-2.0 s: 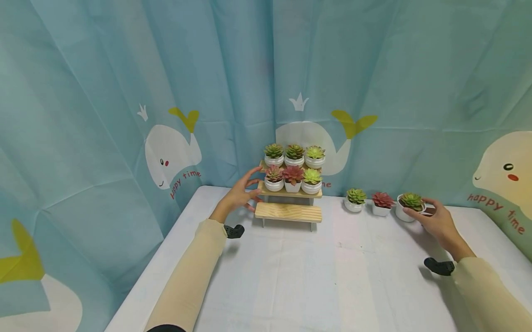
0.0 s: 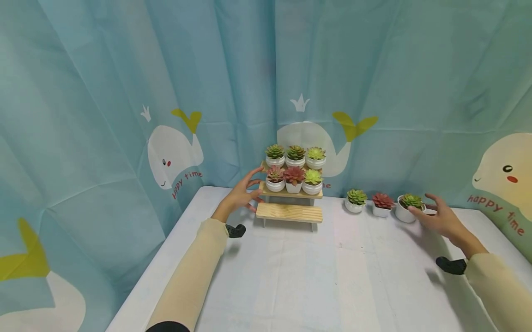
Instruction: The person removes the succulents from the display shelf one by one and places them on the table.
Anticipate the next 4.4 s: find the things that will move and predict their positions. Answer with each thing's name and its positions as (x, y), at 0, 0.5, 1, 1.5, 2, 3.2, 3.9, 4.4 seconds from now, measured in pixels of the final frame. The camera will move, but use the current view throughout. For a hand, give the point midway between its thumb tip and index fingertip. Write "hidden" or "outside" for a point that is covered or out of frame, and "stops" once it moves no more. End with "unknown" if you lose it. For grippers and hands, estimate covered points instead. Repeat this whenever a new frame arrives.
right hand: (422, 200) (422, 191) (417, 178) (395, 170) (368, 169) (321, 179) (315, 183) (315, 183)

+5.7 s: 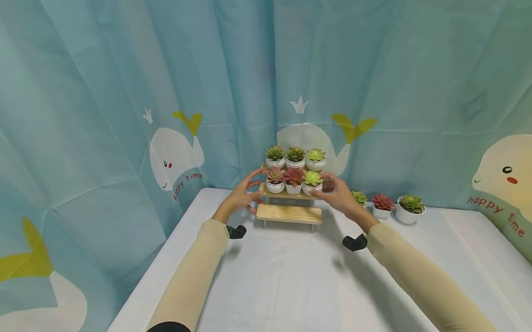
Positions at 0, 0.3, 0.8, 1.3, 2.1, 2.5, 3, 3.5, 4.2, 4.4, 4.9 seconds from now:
light green succulent in round white pot: (313, 184) (315, 184) (324, 182) (328, 184) (343, 197) (353, 209) (358, 219) (356, 225) stops
right hand: (314, 184) (317, 185) (326, 184) (332, 186) (347, 200) (357, 211) (362, 220) (359, 228) stops

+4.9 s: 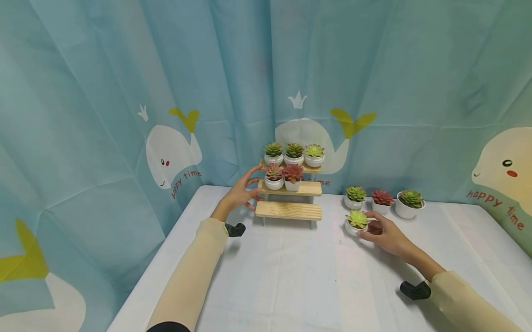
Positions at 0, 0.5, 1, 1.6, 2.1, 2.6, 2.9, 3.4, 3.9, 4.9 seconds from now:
right hand: (360, 225) (361, 225) (364, 217) (365, 199) (360, 185) (347, 172) (335, 170) (314, 174) (303, 174) (296, 176)

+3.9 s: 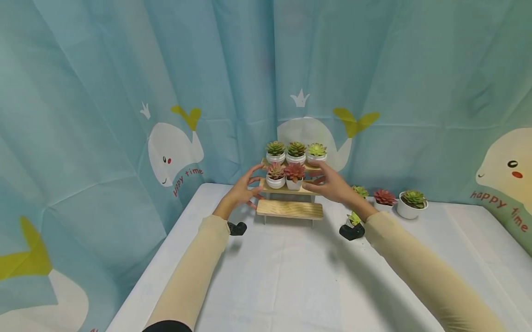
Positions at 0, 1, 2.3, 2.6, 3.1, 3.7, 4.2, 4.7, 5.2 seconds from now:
red succulent in square white pot: (295, 176) (295, 175) (294, 176) (295, 176) (295, 176) (299, 176) (308, 180) (331, 184) (362, 187)
right hand: (305, 173) (298, 175) (296, 178) (296, 178) (298, 177) (302, 178) (310, 182) (333, 184) (366, 189)

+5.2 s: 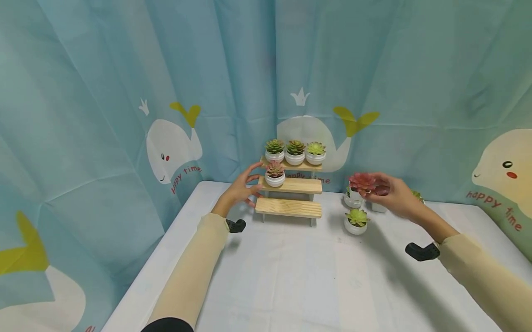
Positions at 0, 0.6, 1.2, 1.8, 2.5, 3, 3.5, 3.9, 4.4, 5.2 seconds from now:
red succulent in square white pot: (361, 186) (382, 196) (386, 203) (389, 220) stops
right hand: (364, 188) (385, 195) (390, 207) (391, 221) (391, 223) (391, 224) (391, 224) (391, 224) (397, 227) (405, 203)

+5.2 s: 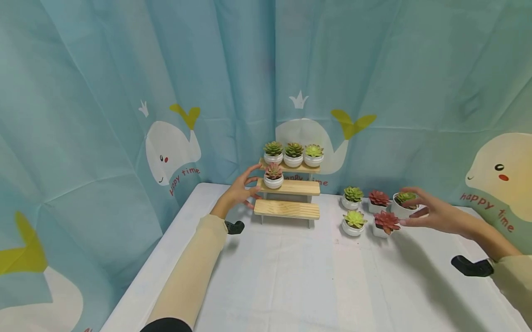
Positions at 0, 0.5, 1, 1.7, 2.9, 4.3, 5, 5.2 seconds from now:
right hand: (401, 205) (389, 179) (369, 172) (325, 165) (280, 177) (275, 177) stops

